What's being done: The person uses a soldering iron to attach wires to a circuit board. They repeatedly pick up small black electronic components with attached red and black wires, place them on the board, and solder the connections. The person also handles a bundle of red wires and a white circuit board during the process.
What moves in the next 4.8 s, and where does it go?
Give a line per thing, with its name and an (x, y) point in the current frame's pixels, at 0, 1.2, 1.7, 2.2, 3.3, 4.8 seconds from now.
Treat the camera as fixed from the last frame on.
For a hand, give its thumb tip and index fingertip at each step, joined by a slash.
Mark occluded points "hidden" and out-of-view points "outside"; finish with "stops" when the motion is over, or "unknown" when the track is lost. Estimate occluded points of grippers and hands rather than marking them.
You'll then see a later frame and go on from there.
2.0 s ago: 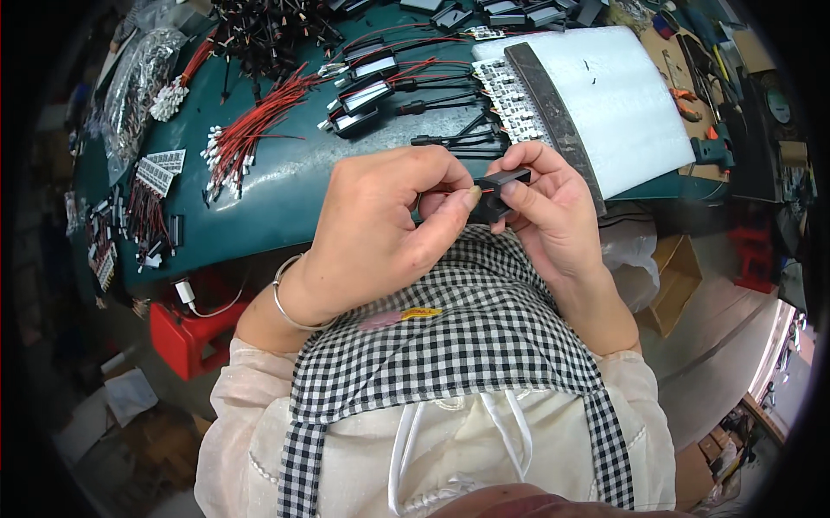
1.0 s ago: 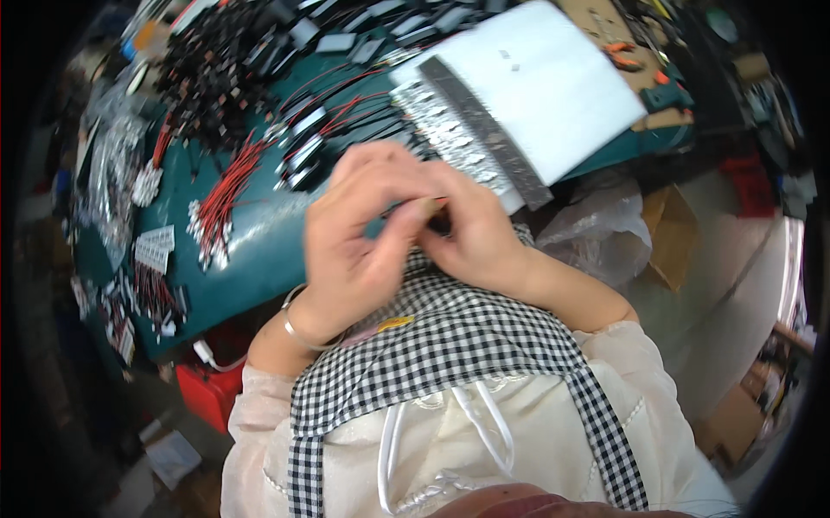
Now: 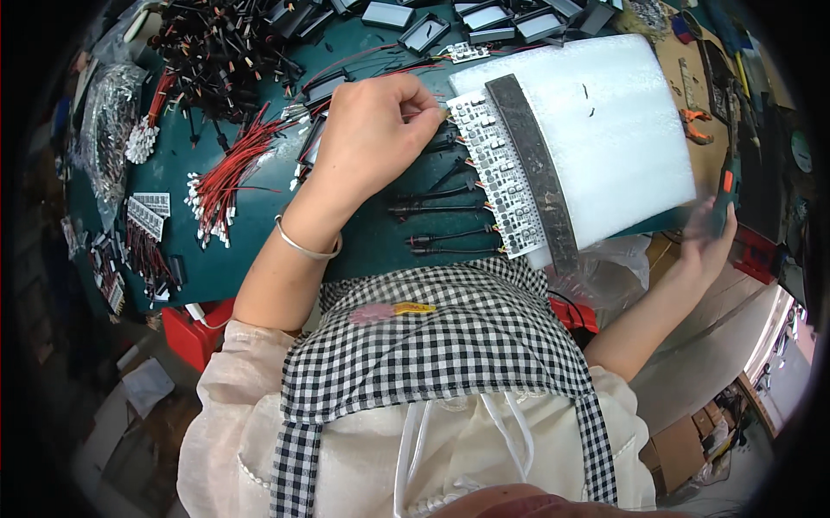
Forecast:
green soldering gun: (720, 207) (633, 224) (621, 214) (612, 215) (658, 182) (634, 167)
left hand: (438, 111)/(426, 107) (442, 121)/(430, 126) (443, 120)/(428, 126) (445, 118)/(430, 124) (450, 110)/(442, 105) (440, 111)/(432, 108)
right hand: (728, 205)/(720, 194) (580, 292)/(596, 237) (562, 289)/(579, 243) (553, 291)/(578, 260) (612, 261)/(620, 211) (595, 248)/(605, 217)

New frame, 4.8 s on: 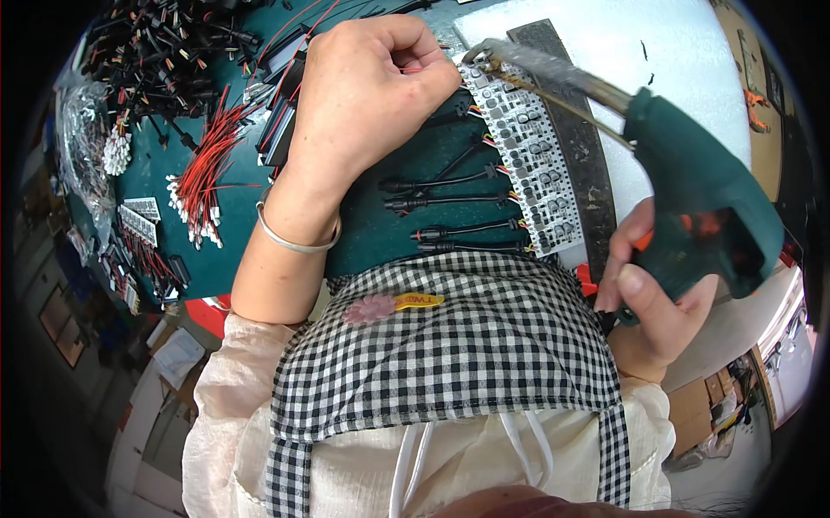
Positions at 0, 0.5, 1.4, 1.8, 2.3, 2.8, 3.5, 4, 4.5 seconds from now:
green soldering gun: (694, 175) (684, 170) (744, 191) (757, 194) (799, 227) (767, 198) (758, 191) (722, 256) (696, 251)
right hand: (629, 259)/(644, 210) (619, 253)/(635, 201) (681, 272)/(679, 179) (695, 274)/(703, 185) (721, 295)/(744, 196) (691, 274)/(706, 179) (691, 271)/(699, 179) (658, 334)/(672, 243) (632, 323)/(653, 238)

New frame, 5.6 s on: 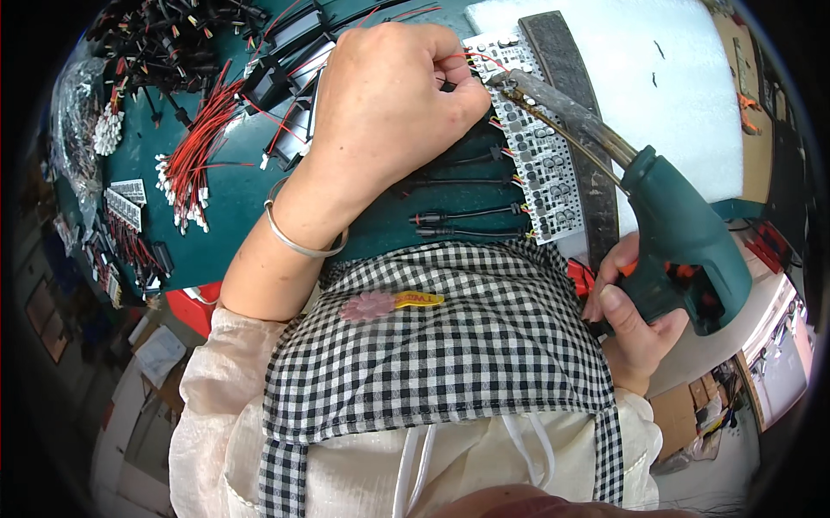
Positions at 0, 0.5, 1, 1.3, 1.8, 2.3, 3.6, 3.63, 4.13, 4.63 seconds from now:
green soldering gun: (677, 218) (745, 222) (735, 227) (710, 225) (699, 213) (692, 205) (686, 192) (687, 193) (738, 198) (747, 204)
left hand: (457, 79)/(445, 76) (455, 80)/(439, 81) (463, 71)/(465, 55) (458, 74)/(446, 69) (457, 76)/(444, 75) (454, 75)/(446, 77) (458, 82)/(448, 81) (458, 81)/(448, 81) (459, 80)/(450, 79) (455, 85)/(449, 70)
right hand: (598, 290)/(626, 244) (678, 300)/(684, 213) (669, 302)/(675, 218) (644, 302)/(654, 223) (627, 294)/(640, 224) (621, 276)/(637, 223) (623, 268)/(640, 208) (622, 268)/(641, 209) (678, 287)/(676, 194) (689, 288)/(696, 193)

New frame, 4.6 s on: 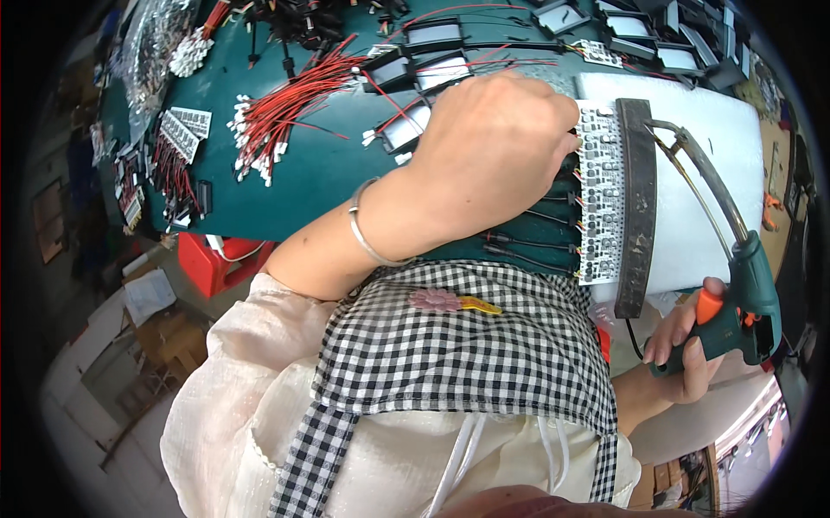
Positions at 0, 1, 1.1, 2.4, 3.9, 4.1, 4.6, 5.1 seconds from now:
green soldering gun: (752, 282) (754, 286) (755, 288) (696, 308) (699, 309) (695, 305) (737, 308) (726, 305)
black component with red and black wires: (386, 71) (295, 111) (301, 115) hidden hidden hidden hidden hidden
left hand: (556, 133)/(555, 120) (317, 3)/(350, 5) (334, 3)/(369, 12) (557, 156)/(550, 159) stops
right hand: (695, 343)/(713, 269) (696, 346)/(713, 271) (696, 348)/(713, 273) (638, 344)/(661, 308) (636, 346)/(665, 310) (629, 343)/(659, 313) (670, 367)/(696, 292) (660, 363)/(690, 292)

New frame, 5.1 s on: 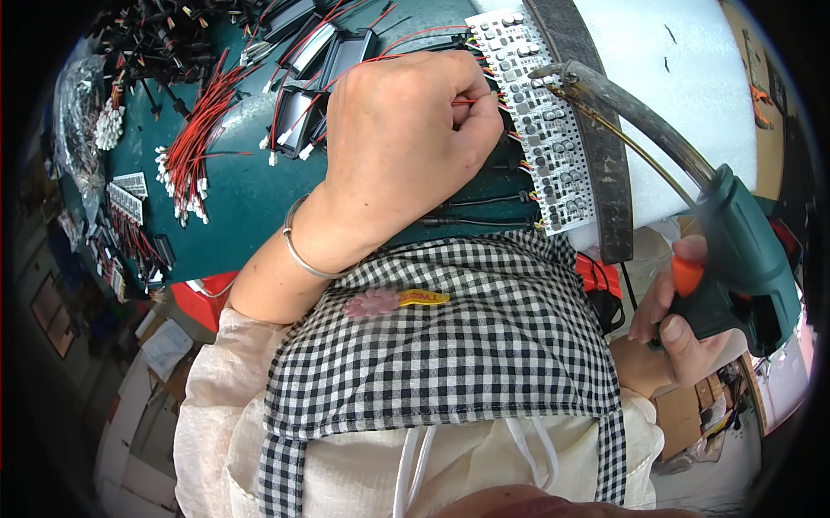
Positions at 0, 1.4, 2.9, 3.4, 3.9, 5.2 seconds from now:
green soldering gun: (742, 236) (709, 225) (714, 219) (751, 219) (717, 225) (727, 228)
right hand: (670, 323)/(693, 223) (643, 290)/(671, 242) (640, 303)/(665, 253) (687, 316)/(696, 212) (640, 305)/(665, 242) (658, 310)/(676, 222)

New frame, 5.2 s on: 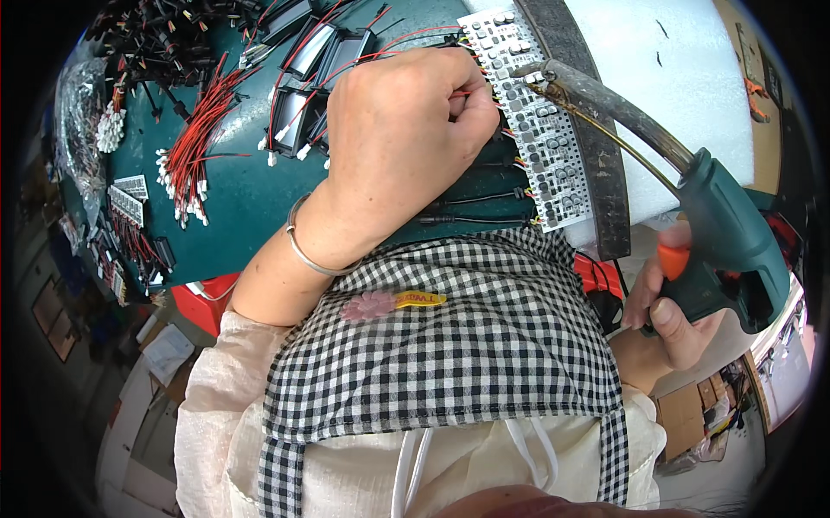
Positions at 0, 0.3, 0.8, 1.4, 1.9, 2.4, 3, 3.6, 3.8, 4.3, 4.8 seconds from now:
green soldering gun: (725, 220) (723, 220) (710, 215) (702, 211) (737, 217) hidden hidden hidden hidden (755, 242) (729, 254)
left hand: (472, 86)/(469, 87) (478, 87)/(475, 85) (475, 88)/(473, 86) (473, 89)/(475, 86) (468, 89)/(473, 84) (463, 87)/(460, 86) (472, 95)/(470, 91) (417, 94)/(421, 81) (362, 56)/(360, 46) (447, 85)/(442, 80) (464, 95)/(463, 88)
right hand: (658, 304)/(674, 216) (658, 301)/(675, 217) (636, 300)/(664, 229) (625, 296)/(655, 231) (671, 306)/(679, 211) (778, 304)/(785, 225) unknown

